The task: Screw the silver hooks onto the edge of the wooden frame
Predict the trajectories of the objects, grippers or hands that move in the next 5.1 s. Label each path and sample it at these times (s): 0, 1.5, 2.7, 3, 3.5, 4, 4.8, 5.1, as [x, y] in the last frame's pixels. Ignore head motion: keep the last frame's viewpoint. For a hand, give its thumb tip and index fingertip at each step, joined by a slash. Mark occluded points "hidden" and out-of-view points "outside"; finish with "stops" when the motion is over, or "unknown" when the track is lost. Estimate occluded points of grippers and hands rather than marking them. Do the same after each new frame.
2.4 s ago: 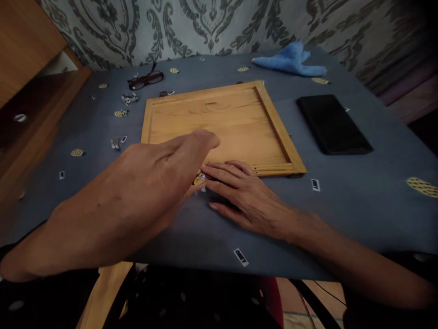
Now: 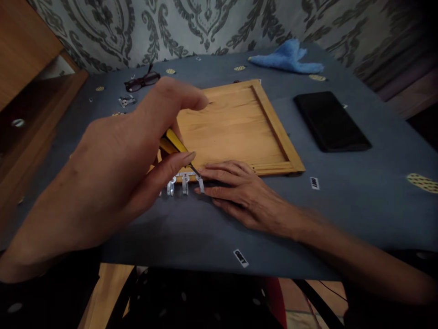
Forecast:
yellow and black screwdriver: [177, 147] hidden [187, 140] [188, 137] [189, 137] [185, 139] [191, 143] [192, 143]

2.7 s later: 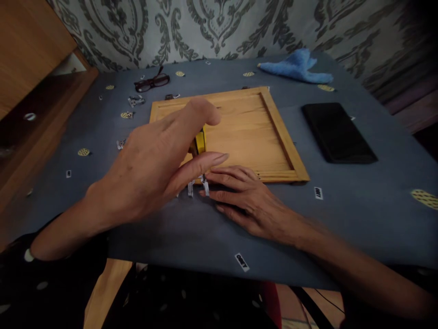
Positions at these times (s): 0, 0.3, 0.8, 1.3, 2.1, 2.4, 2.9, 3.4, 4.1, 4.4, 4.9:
left hand: [218, 152]/[215, 127] [210, 149]/[213, 122] [214, 150]/[214, 131] [212, 151]/[214, 128] [211, 153]/[217, 126] [213, 154]/[218, 135] [215, 155]/[219, 133] [216, 156]/[220, 134] [212, 154]/[221, 134] [216, 156]/[221, 133] [212, 154]/[217, 133]

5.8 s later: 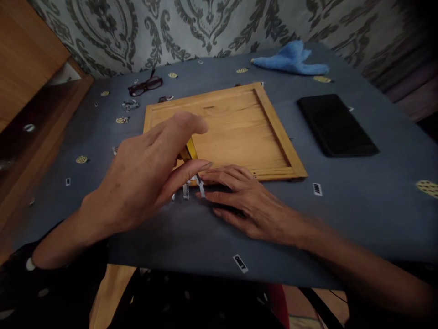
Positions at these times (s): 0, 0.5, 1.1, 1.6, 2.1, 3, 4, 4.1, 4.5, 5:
yellow and black screwdriver: [190, 151] [192, 157] [155, 133] [164, 134] [162, 173] [174, 190] [183, 175] [185, 172] [195, 154] [194, 149]
left hand: [205, 160]/[204, 132] [198, 161]/[206, 133] [169, 136]/[177, 93] [169, 137]/[183, 91] [179, 196]/[179, 160] [187, 198]/[183, 183] unknown

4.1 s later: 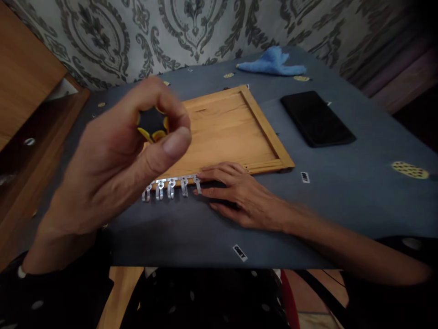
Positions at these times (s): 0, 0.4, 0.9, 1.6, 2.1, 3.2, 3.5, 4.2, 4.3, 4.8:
yellow and black screwdriver: [180, 168] [186, 149] [185, 146] [188, 147] [185, 149] [189, 150] [189, 152] [186, 145] [187, 146] [183, 149]

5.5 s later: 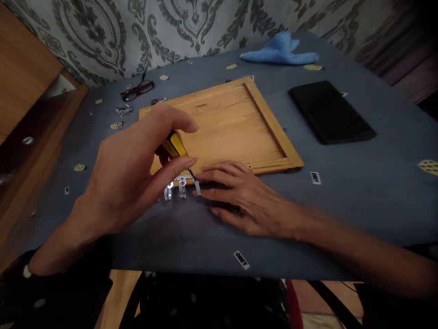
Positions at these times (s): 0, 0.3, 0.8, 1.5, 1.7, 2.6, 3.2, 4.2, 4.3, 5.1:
yellow and black screwdriver: [178, 149] [178, 148] [178, 150] [175, 150] [175, 150] [173, 158] [172, 155] [186, 151] [188, 150] [172, 149]
left hand: [191, 155]/[194, 133] [194, 154]/[196, 132] [197, 155]/[193, 133] [191, 153]/[192, 133] [187, 154]/[200, 133] [196, 146]/[193, 133] [190, 170]/[198, 118] unknown

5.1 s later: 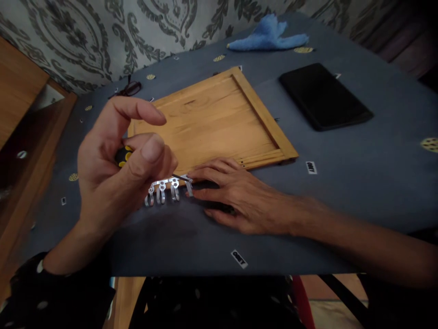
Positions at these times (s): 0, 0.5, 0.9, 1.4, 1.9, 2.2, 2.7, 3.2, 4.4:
yellow and black screwdriver: [130, 158] [146, 158] [147, 163] [154, 166] [160, 162] [157, 160] [161, 166] [165, 165] [154, 163]
left hand: [183, 147]/[172, 125] [164, 149]/[163, 123] [161, 160]/[158, 111] [151, 111]/[168, 124] [157, 93]/[176, 118] [161, 96]/[179, 112] [155, 75]/[178, 117] [156, 89]/[192, 124] [138, 90]/[159, 117]

